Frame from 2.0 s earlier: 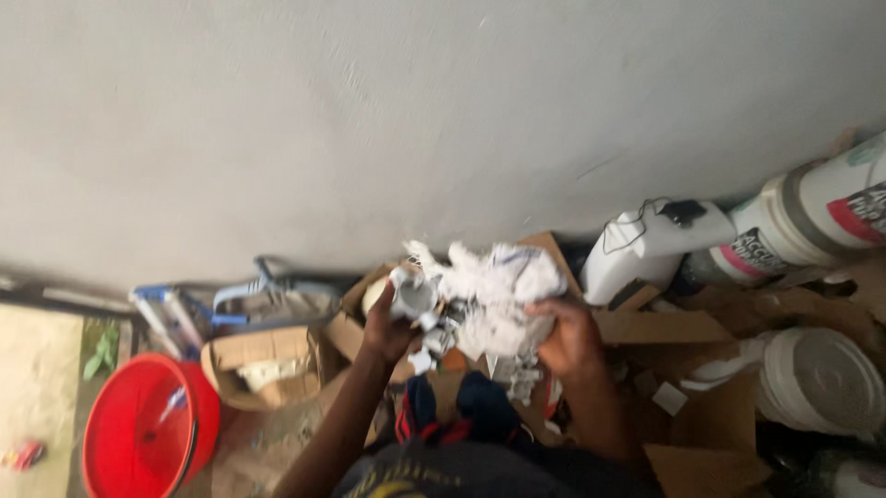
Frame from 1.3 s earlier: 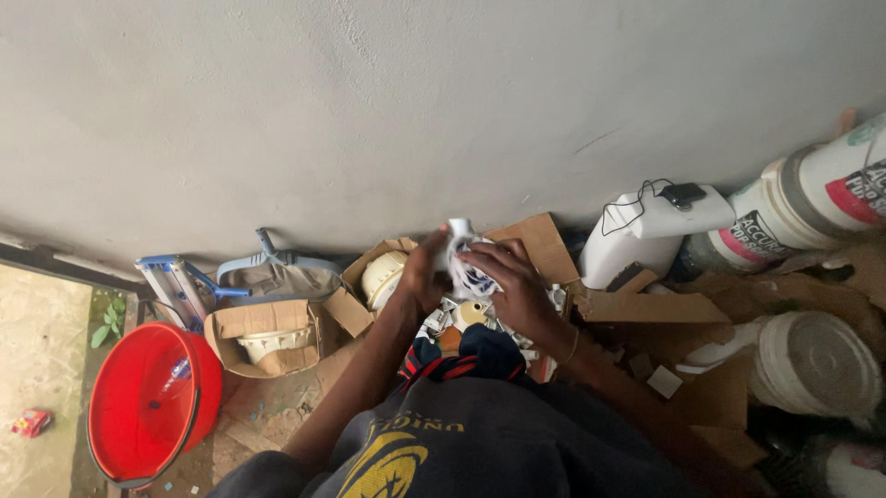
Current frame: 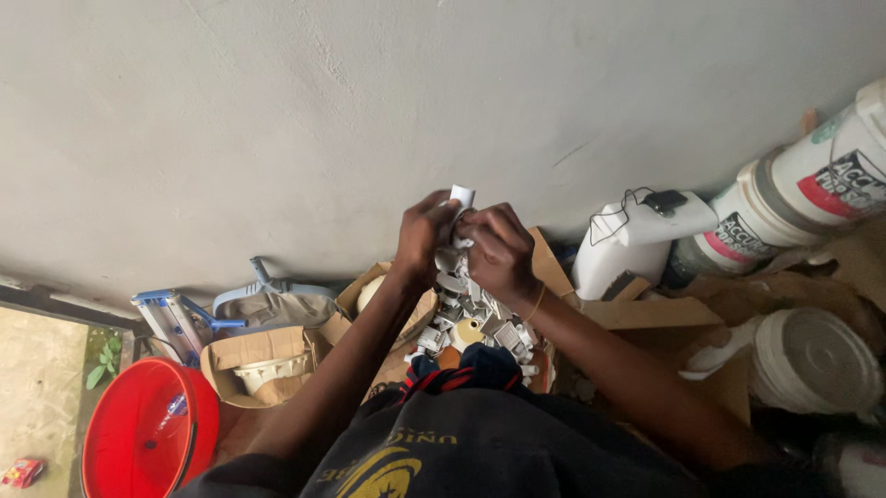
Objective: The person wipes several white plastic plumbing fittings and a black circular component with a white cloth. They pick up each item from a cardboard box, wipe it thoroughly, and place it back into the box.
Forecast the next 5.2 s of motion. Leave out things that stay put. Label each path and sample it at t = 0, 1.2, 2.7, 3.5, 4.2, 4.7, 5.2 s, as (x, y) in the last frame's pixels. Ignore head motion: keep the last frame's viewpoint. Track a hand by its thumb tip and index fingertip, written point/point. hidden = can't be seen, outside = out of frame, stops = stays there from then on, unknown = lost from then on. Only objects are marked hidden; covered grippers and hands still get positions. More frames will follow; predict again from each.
white four-way plastic junction fitting: (457, 219) (287, 301) (273, 241) (393, 239) (393, 218) (393, 229) (342, 228)
white cloth with blue marks: (465, 249) hidden (485, 264) (404, 272) (401, 269) (394, 280) (459, 277)
left hand: (454, 204)/(467, 197) (271, 290)/(280, 287) (235, 240)/(256, 213) (378, 223)/(398, 215) (363, 208)/(391, 191) (376, 219)/(395, 207) (309, 216)/(331, 197)
right hand: (473, 233)/(464, 231) (295, 319)/(281, 317) (481, 249)/(481, 238) (415, 266)/(398, 246) (406, 238)/(401, 223) (416, 258)/(392, 236) (467, 262)/(457, 247)

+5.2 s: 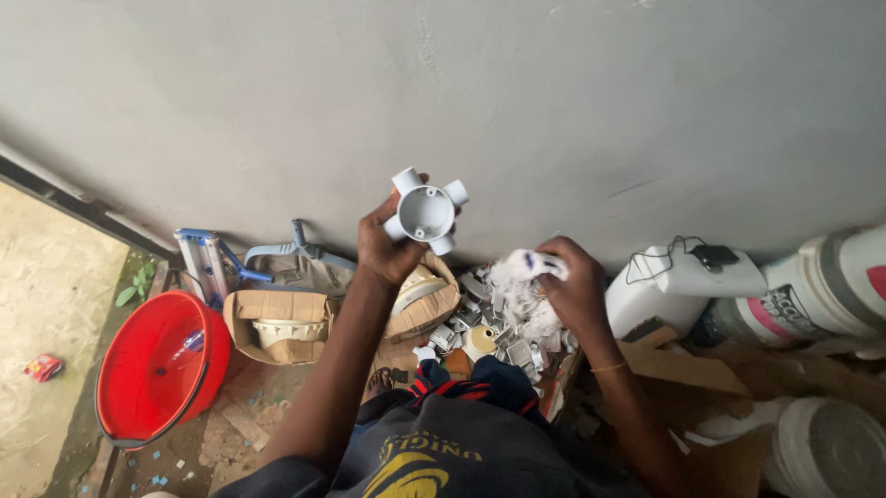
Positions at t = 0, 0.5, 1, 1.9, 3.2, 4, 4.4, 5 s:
white four-way plastic junction fitting: (425, 212) (469, 240) (488, 252) (473, 259) (494, 256) (477, 270) (471, 247) (501, 237)
white cloth with blue marks: (526, 288) (554, 255) (520, 248) (585, 258) (517, 298) (600, 242) (532, 274) (538, 228)
left hand: (398, 193)/(422, 179) (445, 217)/(473, 209) (467, 221)/(485, 218) (442, 231)/(460, 233) (492, 260)/(485, 258) (445, 243)/(476, 232) (445, 230)/(462, 228) (492, 234)/(479, 221)
right hand: (538, 275)/(532, 258) (571, 259)/(575, 230) (529, 237)/(528, 229) (627, 233)/(597, 216) (507, 249)/(507, 238) (652, 244)/(593, 211) (536, 283)/(548, 232) (540, 221)/(532, 231)

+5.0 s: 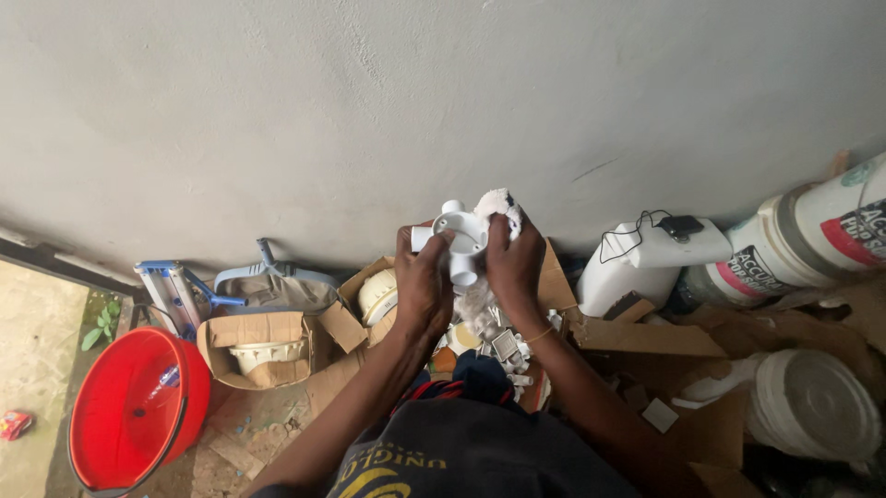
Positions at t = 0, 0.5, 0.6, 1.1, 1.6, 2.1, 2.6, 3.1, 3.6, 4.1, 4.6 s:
white four-way plastic junction fitting: (458, 238) (470, 263) (479, 257) (432, 246) (454, 275) (476, 231) (458, 257) (474, 256) (493, 281) (488, 263) (497, 276)
white cloth with blue marks: (496, 224) (509, 261) (514, 261) (535, 234) (475, 265) (505, 236) (527, 287) (501, 246) (515, 292) (497, 254) (530, 235)
left hand: (448, 235)/(436, 224) (473, 303)/(480, 226) (478, 305)/(475, 224) (412, 235)/(422, 242) (441, 255)/(450, 258) (465, 237)/(453, 216) (436, 259)/(437, 235) (450, 261)/(459, 233) (481, 266)/(496, 236) (473, 269)/(491, 243) (486, 267)/(490, 235)
right hand: (496, 218)/(491, 227) (499, 222)/(493, 238) (505, 219)/(506, 240) (553, 210)/(540, 189) (488, 267)/(477, 230) (519, 203)/(496, 230) (530, 229)/(497, 242) (521, 227)/(499, 227) (481, 250)/(481, 233) (508, 233)/(498, 240) (529, 212)/(519, 229)

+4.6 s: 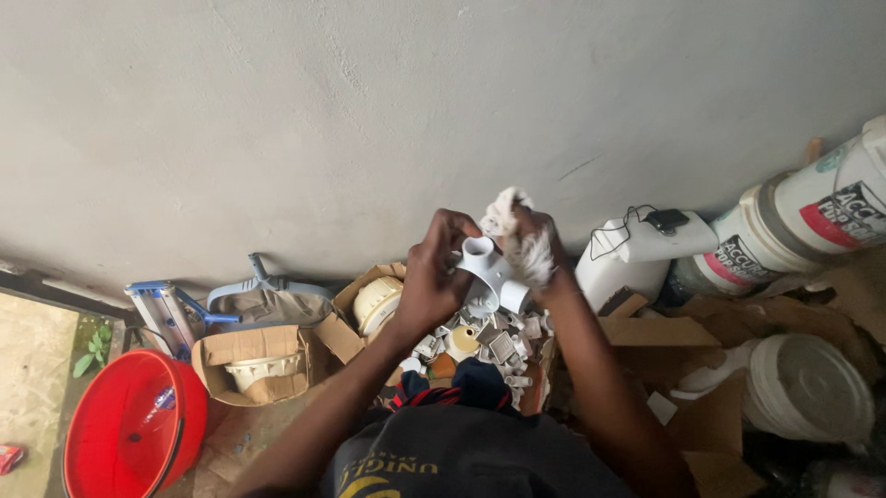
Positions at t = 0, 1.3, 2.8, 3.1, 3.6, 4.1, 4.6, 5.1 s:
white four-way plastic junction fitting: (483, 275) (437, 267) (470, 253) (496, 268) (502, 286) (476, 270) (445, 262) (436, 266)
white cloth with blue marks: (516, 232) (546, 244) (606, 247) (519, 269) (522, 275) (516, 248) (530, 272) (548, 269)
left hand: (472, 267)/(473, 235) (432, 246)/(448, 199) (469, 271)/(459, 239) (496, 288)/(492, 246) (488, 299)/(515, 262) (432, 229)/(476, 241) (423, 229)/(455, 229) (417, 234)/(448, 249)
right hand: (514, 210)/(505, 228) (541, 196)/(521, 193) (618, 218)/(594, 190) (542, 244)/(529, 239) (531, 257)/(524, 244) (516, 250)/(508, 214) (562, 252)/(551, 247) (594, 286)/(560, 232)

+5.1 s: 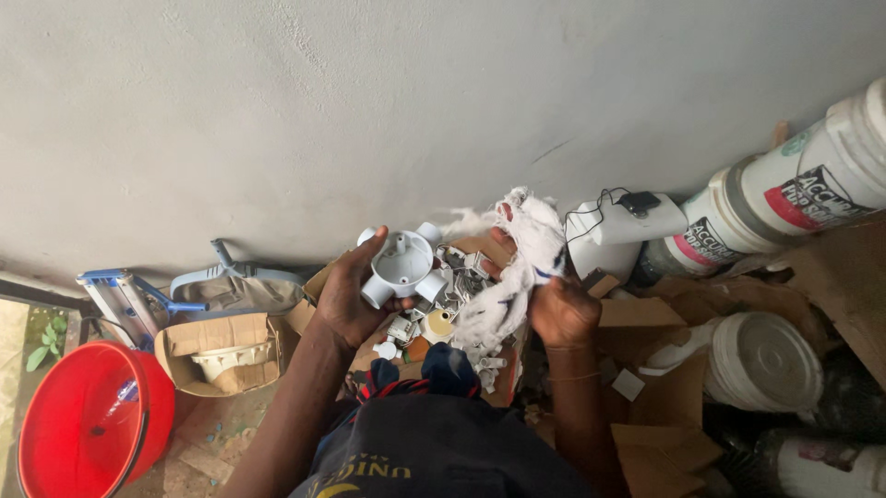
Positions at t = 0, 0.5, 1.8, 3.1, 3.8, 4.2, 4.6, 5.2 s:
white four-way plastic junction fitting: (401, 261) (410, 278) (397, 263) (356, 248) (346, 242) (361, 233) (370, 235) (386, 198)
white cloth with blue marks: (516, 263) (488, 229) (453, 248) (446, 263) (447, 265) (478, 261) (434, 271) (426, 281)
left hand: (380, 228)/(413, 242) (388, 247)/(424, 253) (370, 237)/(389, 237) (326, 222)/(341, 220) (316, 217)/(338, 213) (328, 215)/(368, 205) (336, 216)/(375, 209) (375, 182)/(382, 169)
right hand: (561, 280)/(529, 225) (514, 252)/(515, 195) (460, 281)/(480, 237) (497, 259)/(497, 235) (496, 269)/(485, 242) (505, 247)/(496, 210) (437, 289)/(433, 266) (448, 246)/(428, 240)

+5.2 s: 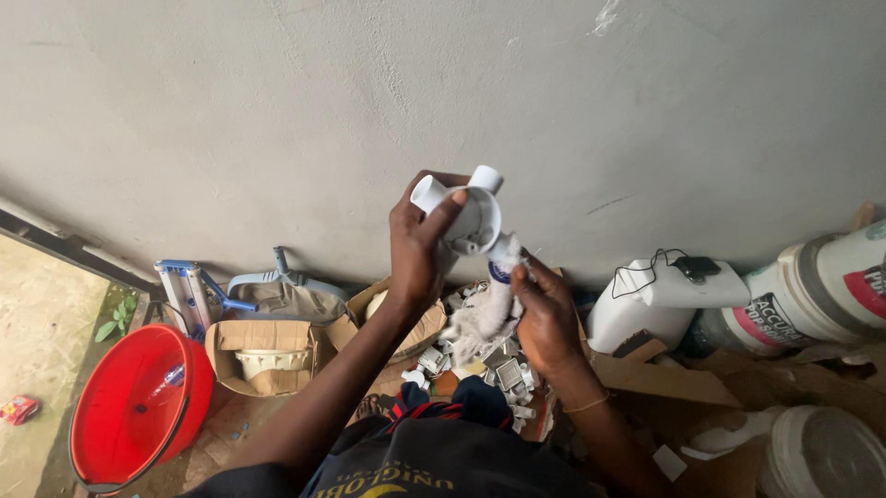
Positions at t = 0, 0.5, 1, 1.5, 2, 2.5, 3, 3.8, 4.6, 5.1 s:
white four-way plastic junction fitting: (467, 219) (544, 270) (466, 218) (446, 226) (464, 202) (455, 223) (476, 223) (475, 225) (462, 238) (469, 247)
white cloth with blue marks: (489, 302) (524, 355) (574, 297) (498, 285) (494, 275) (511, 296) (526, 244) (580, 303) (583, 293) (584, 308)
left hand: (460, 203)/(466, 192) (546, 298)/(571, 256) (428, 192)/(468, 158) (437, 201)/(440, 194) (508, 205)/(481, 180) (482, 198)/(440, 191) (515, 219)/(459, 200) (510, 224)/(457, 182) (407, 212)/(487, 179) (420, 210)/(484, 210)
right hand: (515, 271)/(496, 264) (552, 287)/(520, 285) (586, 248)/(568, 251) (509, 275)/(501, 260) (503, 261)/(493, 253) (526, 258)/(517, 251) (524, 230)/(528, 234) (619, 244)/(600, 242) (599, 266)/(588, 239) (617, 276)/(595, 259)

